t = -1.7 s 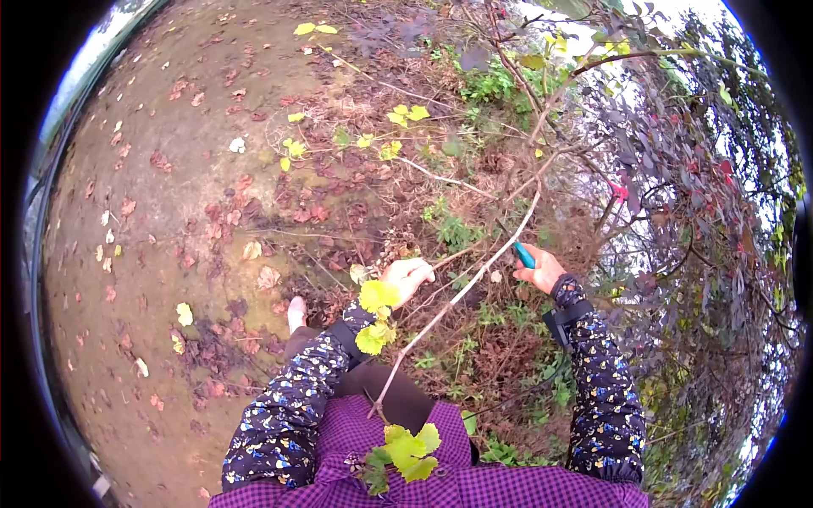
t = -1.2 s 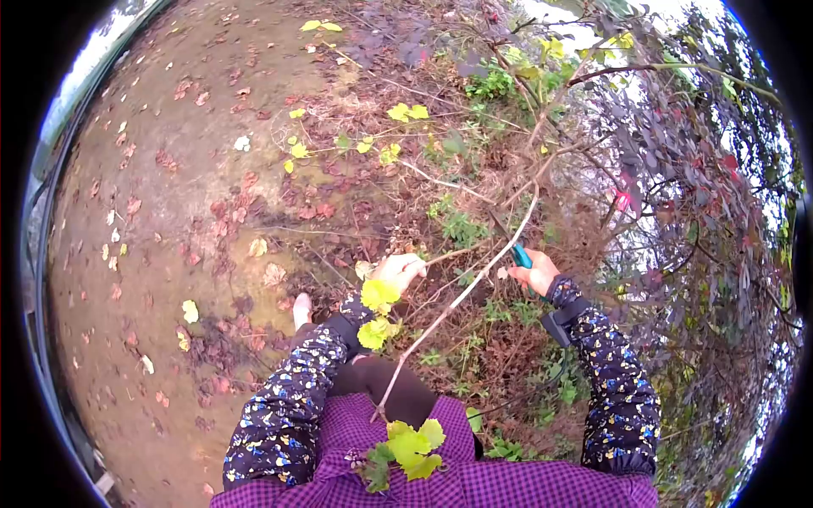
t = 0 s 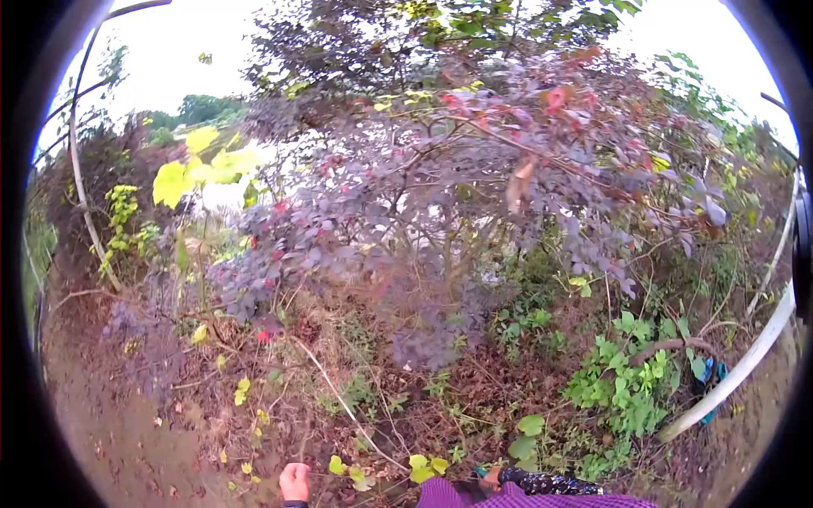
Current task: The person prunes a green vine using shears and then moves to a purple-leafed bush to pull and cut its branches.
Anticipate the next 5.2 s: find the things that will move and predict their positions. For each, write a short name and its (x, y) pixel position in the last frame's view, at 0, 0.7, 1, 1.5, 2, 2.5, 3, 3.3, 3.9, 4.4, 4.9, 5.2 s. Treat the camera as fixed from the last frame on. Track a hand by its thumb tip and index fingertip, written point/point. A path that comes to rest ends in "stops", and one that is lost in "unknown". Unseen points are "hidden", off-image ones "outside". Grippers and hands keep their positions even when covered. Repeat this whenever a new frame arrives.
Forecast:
teal-handled pruning shears: (481, 472) (496, 487) (517, 487) (510, 505) (544, 445) (581, 308) (480, 369) (481, 365) (470, 406) (453, 428) (470, 432) (543, 374)
forked purple-leafed branch: (540, 171) (540, 171) (542, 186) (479, 284) (455, 308) (430, 324) (419, 326) (420, 315) (428, 355) (417, 382) (397, 389) (409, 389)
left hand: (302, 463)/(304, 466) (547, 230)/(514, 198) (565, 142)/(573, 173) (557, 345)/(543, 380) (434, 449)/(430, 449) (403, 466)/(405, 457) (388, 455)/(396, 441) (380, 453)/(389, 440) (367, 475)/(372, 485) (367, 352)/(372, 342) (395, 395)/(400, 389) (402, 400)/(407, 393)
right hand: (478, 482)/(485, 483) (489, 472)/(492, 477) (502, 475)/(504, 479) (503, 501)/(503, 507) (530, 460)/(533, 456) (557, 353)/(545, 341) (485, 401)/(470, 382) (468, 399)/(468, 373) (466, 423)/(470, 405) (448, 442)/(455, 425) (464, 449)/(466, 433) (528, 414)/(533, 385)

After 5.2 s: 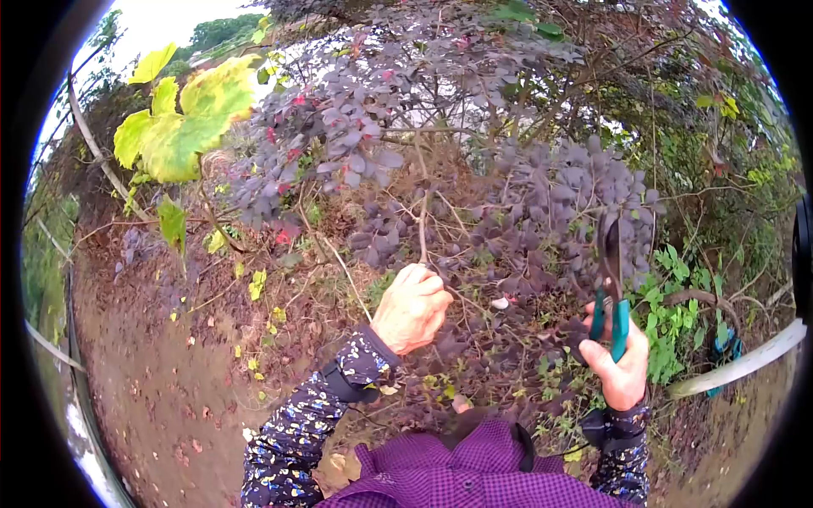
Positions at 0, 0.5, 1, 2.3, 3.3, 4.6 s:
teal-handled pruning shears: (611, 298) (499, 245) (473, 221) (498, 247) (541, 356) (495, 120)
left hand: (442, 306)/(448, 298) (452, 308)/(449, 307) (442, 306)/(442, 302) (438, 261)/(441, 251) (421, 90)/(392, 73) (438, 101)/(432, 109)
right hand: (589, 346)/(597, 309) (531, 267)/(533, 235) (509, 230)/(500, 205) (514, 242)/(513, 237) (533, 377)/(533, 371) (475, 134)/(486, 142)

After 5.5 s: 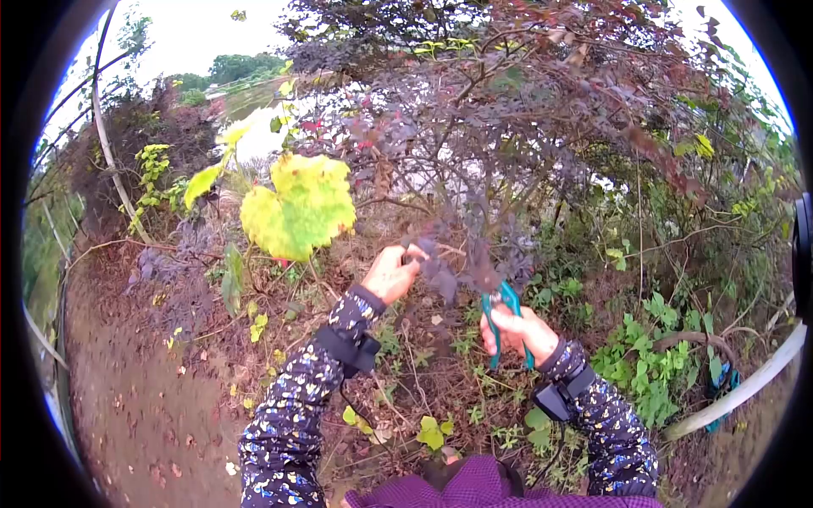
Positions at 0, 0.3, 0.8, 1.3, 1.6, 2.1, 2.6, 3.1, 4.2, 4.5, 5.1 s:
teal-handled pruning shears: (495, 300) (500, 427) (479, 427) (506, 396) (531, 380) (528, 380) (537, 385) (562, 394) (577, 362) (651, 249) (668, 151)
small purple-leafed sprig: (432, 260) (361, 412) (369, 413) hidden hidden hidden hidden hidden hidden hidden hidden
dried brown leaf cluster: (583, 156) (583, 156) (583, 156) (583, 156) (583, 156) (546, 154) (601, 282) hidden hidden hidden hidden
long purple branch with pink flowers: (597, 89) (597, 89) (597, 89) (597, 89) (597, 89) (544, 94) (611, 154) (672, 163) stops
slender purple-leafed shoot: hidden hidden hidden hidden hidden (617, 234) (617, 234) (617, 234) (651, 189) (643, 201) (618, 213)
left hand: (416, 263)/(423, 262) (363, 402)/(369, 400) (376, 397)/(382, 392) (421, 346)/(420, 337) (577, 123)/(565, 128) (536, 114)/(542, 140) (562, 216)/(576, 201) (612, 296)/(621, 279) (663, 151)/(679, 178) (668, 176)/(681, 190) (656, 188)/(668, 206)
right hand: (494, 312)/(489, 327) (488, 427)/(489, 440) (469, 433)/(469, 441) (497, 400)/(499, 409) (523, 385)/(520, 391) (523, 388)/(521, 397) (533, 391)/(531, 400) (556, 397)/(553, 406) (572, 366)/(567, 370) (645, 266)/(636, 264) (667, 154)/(648, 156)

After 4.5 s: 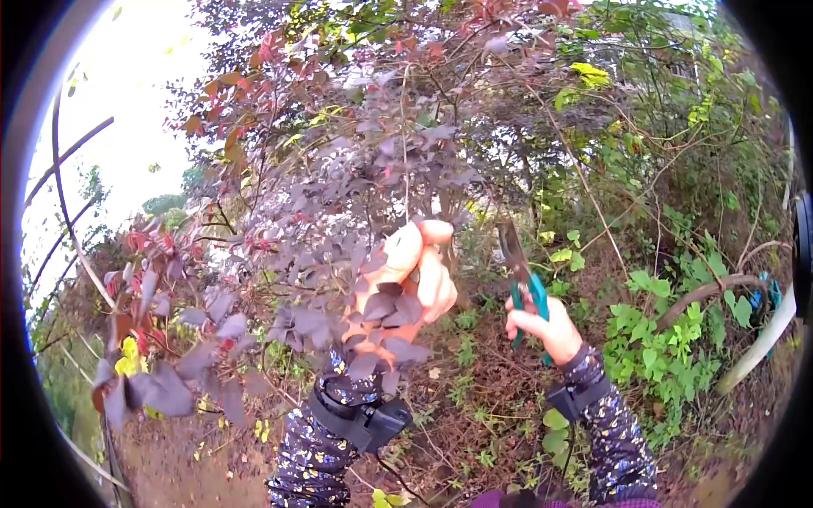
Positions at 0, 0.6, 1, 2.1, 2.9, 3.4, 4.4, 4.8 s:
teal-handled pruning shears: (525, 282) (454, 150) (455, 139) (502, 441) (515, 453) (499, 468) (506, 461) (494, 465)
long purple branch with pink flowers: (165, 337) (165, 337) (165, 337) (165, 337) (230, 267) (284, 355) (346, 192) (259, 378)
slender purple-leafed shoot: (396, 273) (377, 301) (379, 312) (464, 436) hidden hidden hidden hidden
left hand: (396, 225)/(445, 222) (383, 257)/(433, 263) (393, 274)/(437, 279) (399, 428)/(406, 423) (321, 277)/(331, 267) (255, 326)/(256, 318) (279, 244)/(299, 230) (275, 369)/(296, 355)
right hand: (514, 314)/(509, 311) (443, 161)/(430, 179) (447, 141)/(436, 166) (492, 448)/(494, 452) (510, 463)/(511, 468) (483, 469)/(487, 472) (502, 472)/(505, 476) (487, 478)/(493, 482)

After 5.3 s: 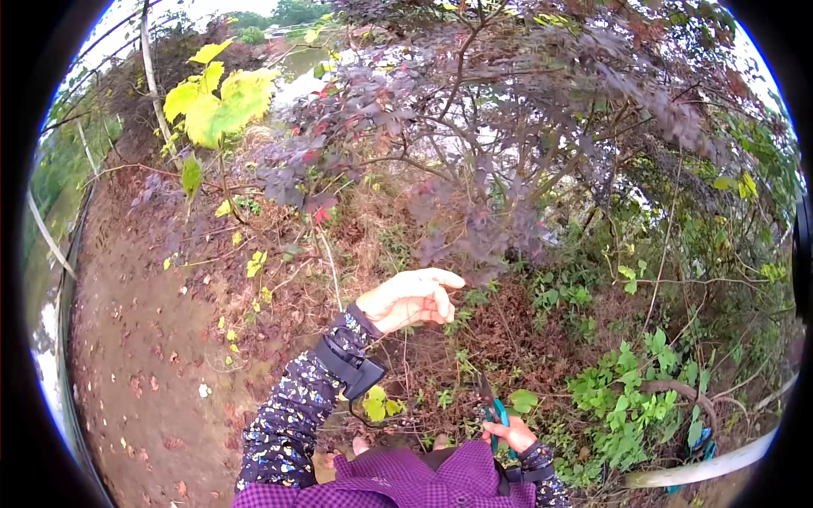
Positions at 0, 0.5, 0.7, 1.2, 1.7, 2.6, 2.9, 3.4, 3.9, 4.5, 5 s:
teal-handled pruning shears: (494, 411) (487, 414) (473, 417) (467, 420) (484, 413) (470, 402) (467, 412) (481, 413) (479, 419) (456, 404) (383, 265)
low purple-leafed branch: (324, 159) (324, 159) (324, 159) (324, 159) (324, 159) (324, 159) (324, 159) (324, 159) (330, 172) (300, 211) (290, 179)
left hand: (430, 281)/(459, 281) (414, 319)/(430, 317) (370, 273)/(385, 266) (383, 119)/(397, 112) (357, 148)/(370, 141) (345, 360)/(354, 357) (383, 360)/(364, 321) (301, 167)/(284, 124) (332, 219)/(323, 204) (318, 251)/(314, 228) (267, 179)/(266, 170)
right hand: (487, 420)/(485, 427) (478, 423)/(480, 431) (462, 426)/(468, 433) (456, 431)/(458, 440) (477, 422)/(476, 430) (463, 414)/(472, 422) (466, 425)/(472, 426) (473, 424)/(478, 432) (466, 429)/(469, 433) (445, 415)/(454, 420) (364, 282)/(385, 278)

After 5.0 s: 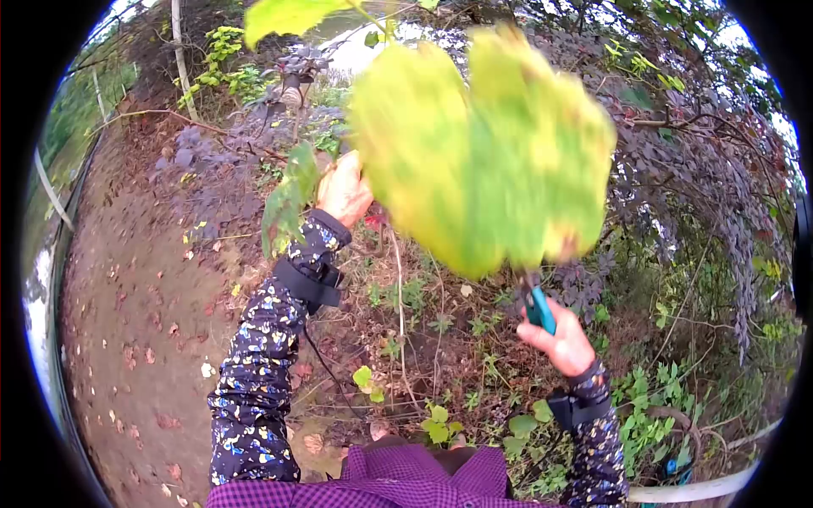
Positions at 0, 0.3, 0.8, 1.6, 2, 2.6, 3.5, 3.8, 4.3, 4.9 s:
teal-handled pruning shears: (536, 305) (575, 176) (614, 170) (547, 212) (521, 162) (522, 155) (538, 213) (499, 236) (504, 392) (519, 401)
low purple-leafed branch: (413, 173) (410, 145) (398, 139) (405, 125) (405, 133) (405, 139) (430, 124) (389, 129) hidden hidden
left hand: (379, 164)/(377, 151) (367, 145)/(372, 145) (334, 154)/(337, 155) (354, 161)/(357, 164) (361, 161)/(365, 163) (363, 167)/(364, 172) (438, 162)/(433, 156) (435, 170)/(432, 162) (393, 372)/(394, 362) (493, 225)/(493, 214)
right hand: (521, 325)/(528, 316) (566, 183)/(558, 193) (613, 177)/(594, 185) (540, 205)/(527, 215) (540, 155)/(509, 162) (532, 153)/(515, 163) (516, 175)/(509, 181) (493, 234)/(485, 252) (497, 388)/(492, 400) (513, 402)/(506, 410)

